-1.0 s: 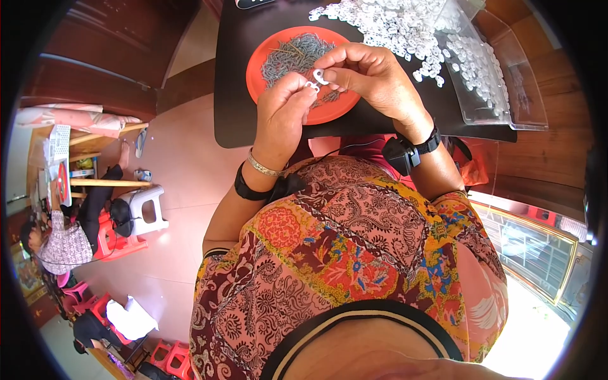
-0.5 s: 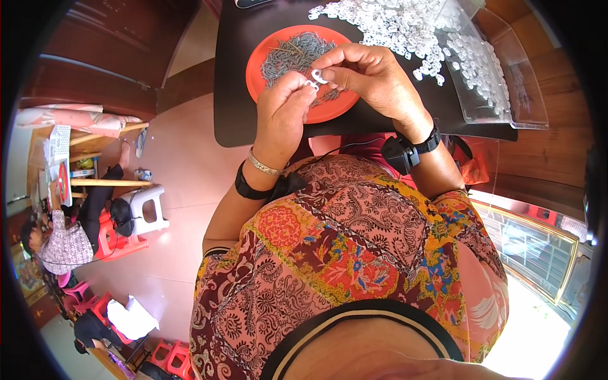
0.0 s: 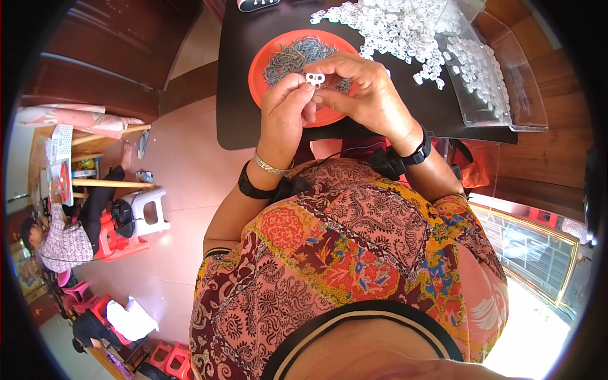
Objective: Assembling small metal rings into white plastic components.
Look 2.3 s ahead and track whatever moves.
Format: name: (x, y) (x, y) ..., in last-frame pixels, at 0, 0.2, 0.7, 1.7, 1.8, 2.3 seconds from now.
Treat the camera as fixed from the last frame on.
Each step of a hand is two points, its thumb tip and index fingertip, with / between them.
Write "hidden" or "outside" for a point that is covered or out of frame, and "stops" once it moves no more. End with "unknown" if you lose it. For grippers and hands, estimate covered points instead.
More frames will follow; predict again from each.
left hand: (306, 85)/(318, 92) (307, 81)/(317, 90) (303, 82)/(320, 90) (295, 91)/(312, 100) (297, 91)/(314, 99) (299, 82)/(316, 93)
right hand: (321, 96)/(312, 74) (319, 97)/(310, 74) (311, 100)/(310, 77) (445, 33)/(451, 26) (462, 33)/(471, 24) unknown

